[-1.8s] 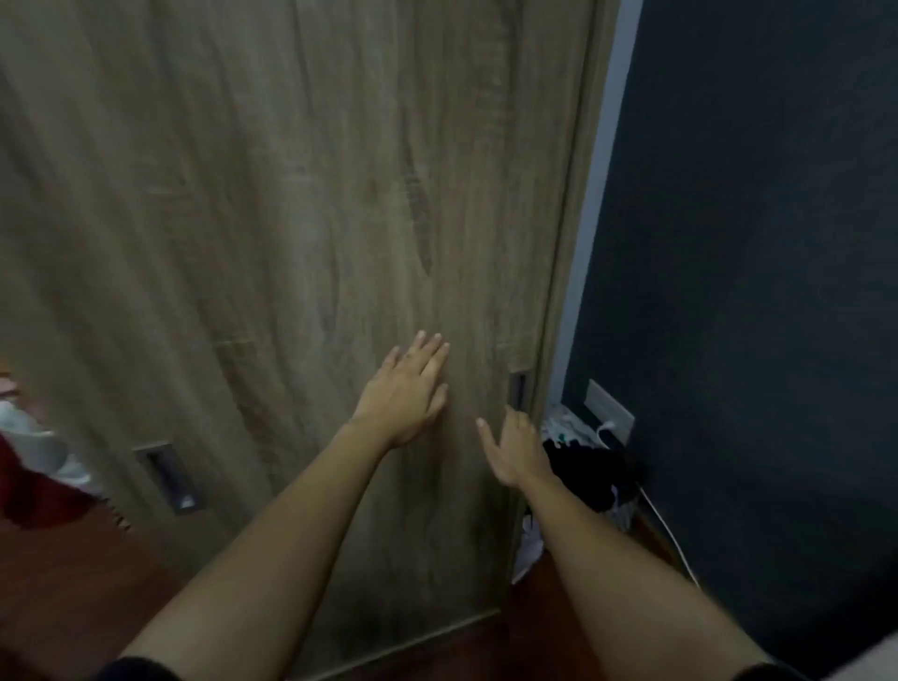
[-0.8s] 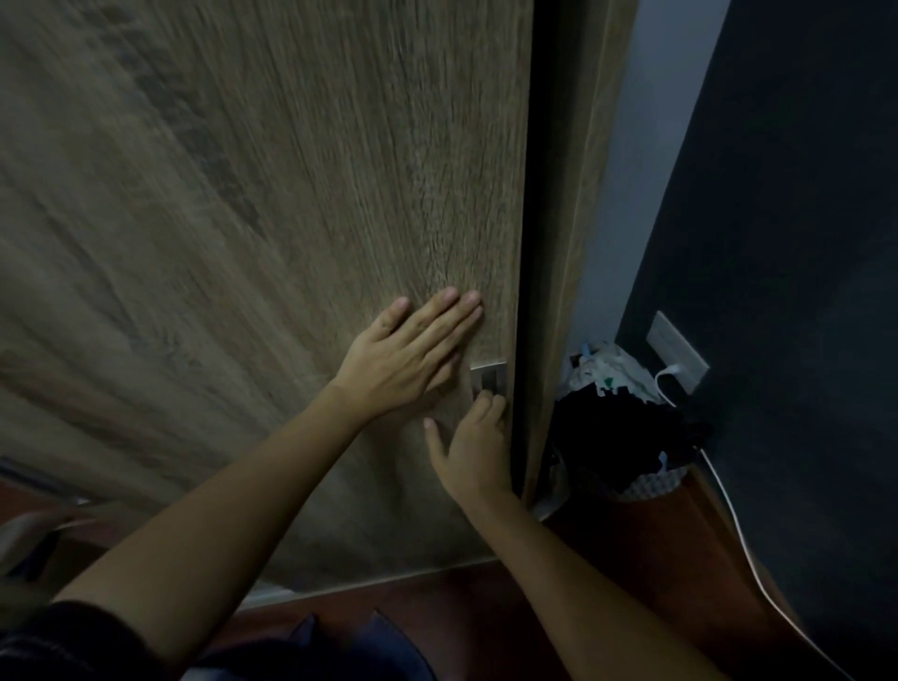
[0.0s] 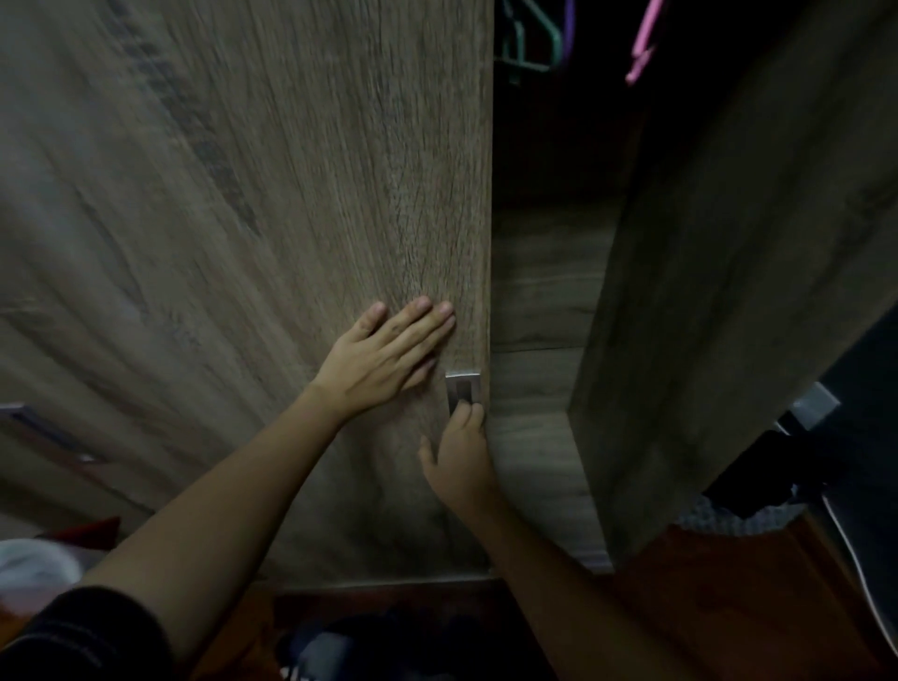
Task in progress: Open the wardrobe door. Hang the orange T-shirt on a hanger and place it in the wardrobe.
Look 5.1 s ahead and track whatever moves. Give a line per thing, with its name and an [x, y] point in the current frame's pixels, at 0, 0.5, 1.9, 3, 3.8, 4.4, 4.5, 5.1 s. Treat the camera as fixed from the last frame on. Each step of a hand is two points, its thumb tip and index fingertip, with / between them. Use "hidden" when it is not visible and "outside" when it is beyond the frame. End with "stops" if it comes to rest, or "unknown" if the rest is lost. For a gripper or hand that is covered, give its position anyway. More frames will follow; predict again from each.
wooden sliding wardrobe door: [260, 281] outside outside stops
orange T-shirt: [239, 646] [239, 646] outside outside outside outside outside [776, 631]
left hand: [432, 351]/[449, 311] [280, 363]/[282, 323] outside [197, 521]/[155, 607] [794, 628]/[654, 587] [523, 499]/[557, 441] [502, 483]/[557, 452] [448, 220]/[465, 175]
right hand: [420, 442]/[451, 416] [292, 457]/[321, 421] outside [174, 369]/[229, 393] [768, 349]/[835, 259] outside outside [822, 267]/[726, 210]

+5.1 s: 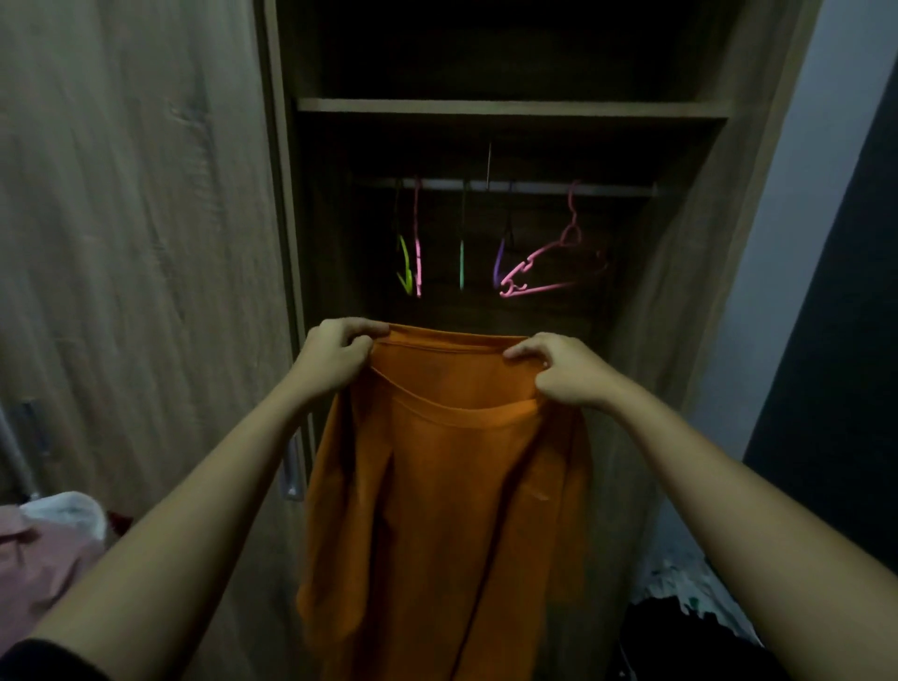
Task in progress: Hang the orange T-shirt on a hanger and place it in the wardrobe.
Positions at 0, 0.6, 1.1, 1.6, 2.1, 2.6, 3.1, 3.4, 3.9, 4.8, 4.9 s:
orange T-shirt: [446, 506] [465, 397] [465, 387] [436, 485] [467, 484] [445, 445] [445, 478] [459, 474] [419, 483] [395, 453] [395, 454]
lime green hanger: [403, 260] [402, 259] [394, 240] [361, 352] [330, 385] [377, 368] [372, 346] [431, 359] [416, 361] [415, 311] [406, 314]
left hand: [368, 328]/[384, 316] [394, 228]/[381, 233] [396, 222]/[395, 217] [342, 381]/[337, 366] [245, 405]/[257, 384] [315, 383]/[331, 365] [391, 473]/[388, 478] [327, 446]/[334, 463] [365, 377]/[363, 383] [318, 333]/[319, 317] [329, 333]/[322, 324]
right hand: [531, 379]/[495, 349] [470, 299]/[440, 288] [486, 311]/[465, 283] [457, 376]/[446, 347] [473, 373]/[468, 344] [404, 332]/[401, 307] [401, 286]/[409, 298] [447, 327]/[464, 333] [436, 333]/[439, 341] [489, 317]/[484, 330] [483, 316]/[478, 328]

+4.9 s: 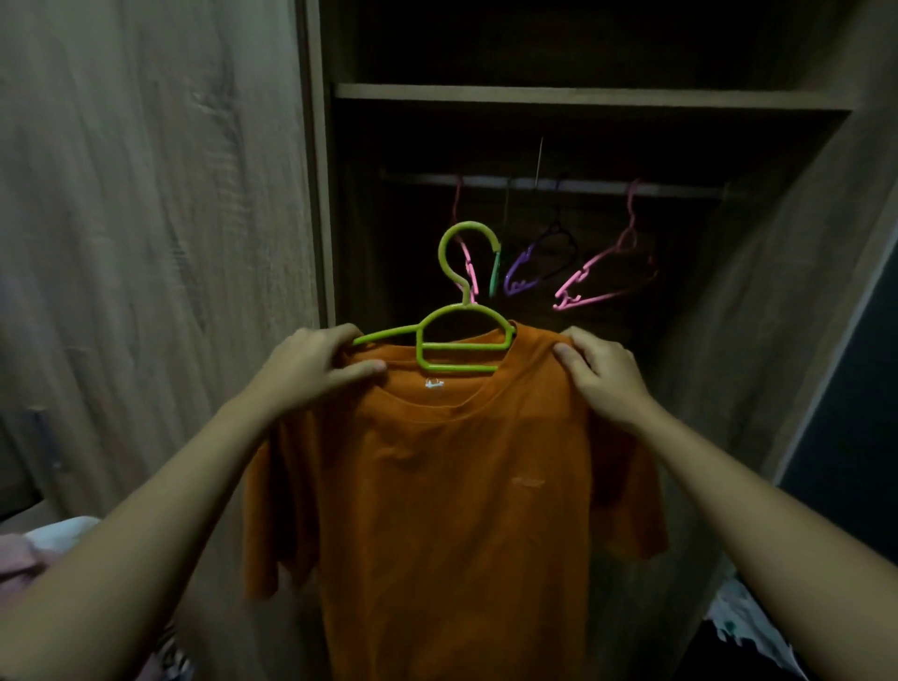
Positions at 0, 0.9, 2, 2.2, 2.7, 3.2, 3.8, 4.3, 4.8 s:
orange T-shirt: [456, 506] [478, 514] [498, 536] [471, 537] [405, 432] [410, 352] [406, 338] [398, 376] [395, 349]
lime green hanger: [463, 337] [506, 329] [477, 329] [468, 339] [432, 258] [403, 193] [403, 208] hidden hidden
left hand: [381, 362]/[369, 348] [371, 332]/[372, 346] [347, 365]/[356, 378] [352, 366]/[335, 390] [382, 277]/[360, 301] [425, 270]/[415, 227] [420, 278]/[421, 248] [404, 297]/[368, 269] [251, 493]/[207, 469]
right hand: [557, 343]/[548, 355] [608, 340]/[591, 354] [642, 340]/[617, 354] [586, 349]/[580, 318] [415, 263]/[407, 272] [394, 205]/[385, 213] [403, 232]/[395, 242] [403, 237]/[394, 230] [262, 412]/[249, 407]

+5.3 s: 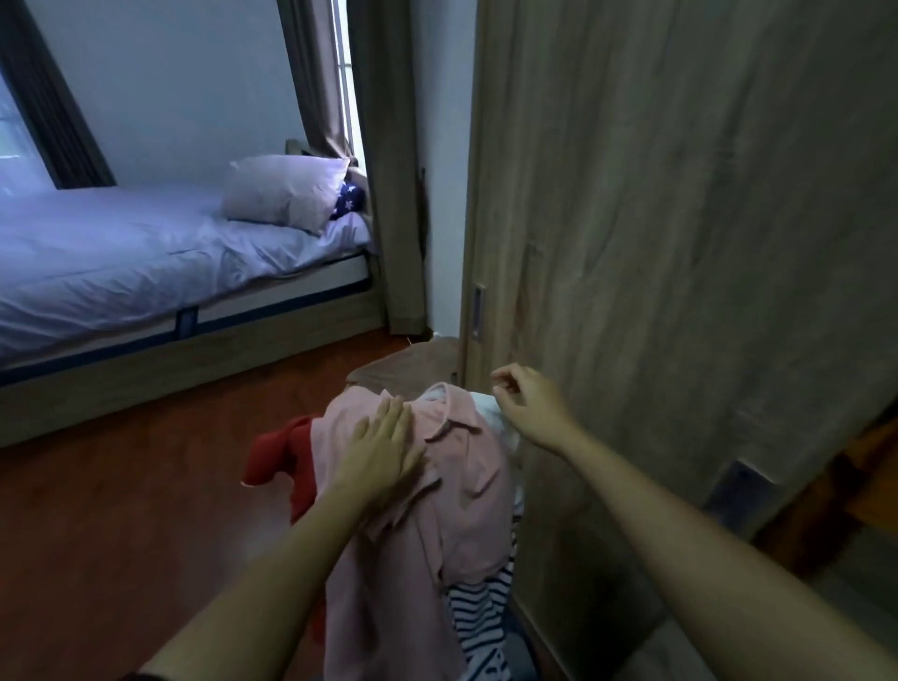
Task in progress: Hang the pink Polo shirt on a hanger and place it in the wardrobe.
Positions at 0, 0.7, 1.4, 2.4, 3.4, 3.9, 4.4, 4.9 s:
pink polo shirt: [421, 520] [400, 503] outside outside hidden hidden outside outside
left hand: [421, 439]/[403, 402] [400, 433]/[398, 402] [576, 487]/[524, 427] outside outside outside outside outside
right hand: [494, 390]/[492, 379] [449, 389]/[447, 389] [629, 476]/[594, 466] unknown

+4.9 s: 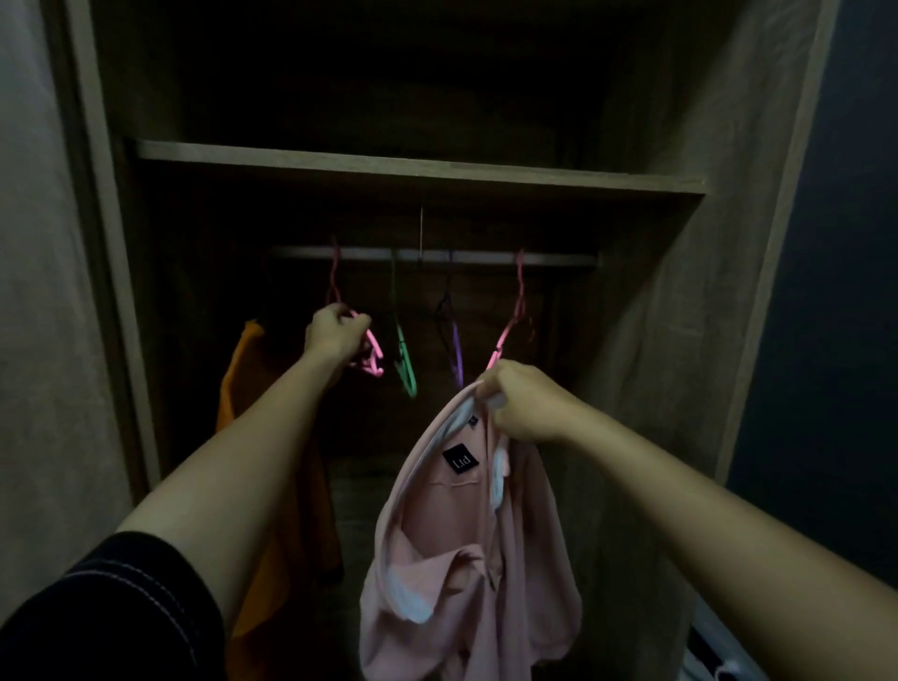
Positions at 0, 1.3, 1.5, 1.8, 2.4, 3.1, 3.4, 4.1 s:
pink polo shirt: [470, 548] outside outside outside outside outside outside outside
pink hanger: [358, 334] outside outside outside outside [521, 564] [581, 583] [430, 512]
left hand: [364, 319]/[356, 314] outside outside outside outside outside/[438, 597] outside/[354, 662] [218, 613]/[208, 665]
right hand: [499, 408]/[485, 403] [510, 538]/[476, 513] [506, 570]/[464, 538] [455, 630]/[425, 582] [580, 547]/[569, 513] [541, 528]/[580, 553] [598, 533]/[590, 531] [685, 465]/[713, 524]

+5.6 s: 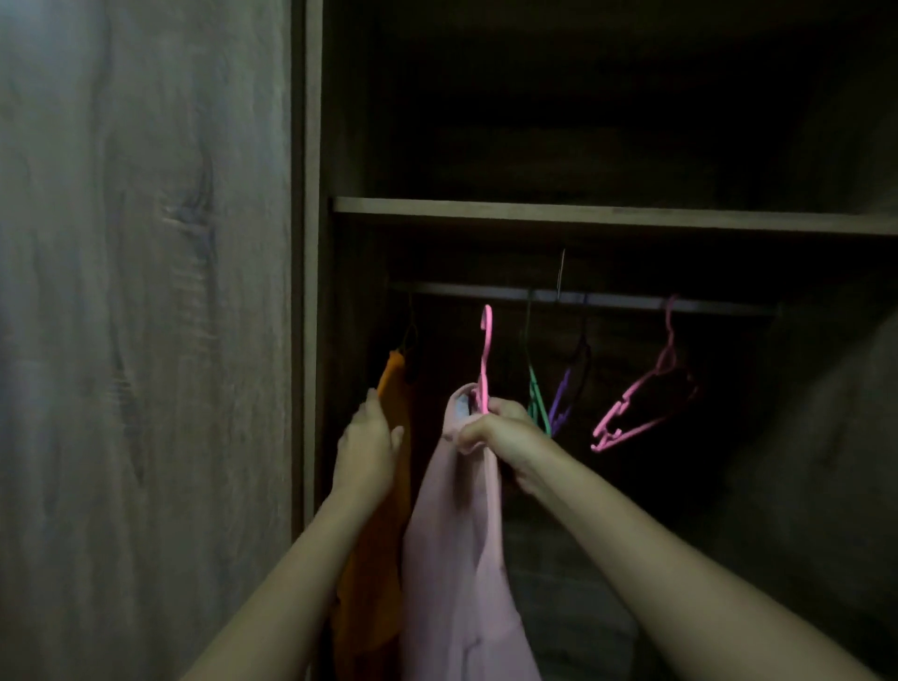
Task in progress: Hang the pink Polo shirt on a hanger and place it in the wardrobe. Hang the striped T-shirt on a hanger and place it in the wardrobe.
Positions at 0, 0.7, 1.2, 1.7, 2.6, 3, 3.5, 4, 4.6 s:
pink polo shirt: [460, 562] [450, 510] [438, 530] outside stops
pink hanger: [485, 379] [469, 335] [466, 321] [471, 335] stops
left hand: [399, 422]/[370, 381] [386, 410]/[372, 370] [399, 433]/[363, 379] outside/[145, 641] outside outside outside outside outside
right hand: [456, 446]/[457, 409] [454, 360]/[448, 359] [439, 365]/[461, 323] [285, 609]/[291, 523] outside outside outside [157, 647]/outside outside/[730, 670]

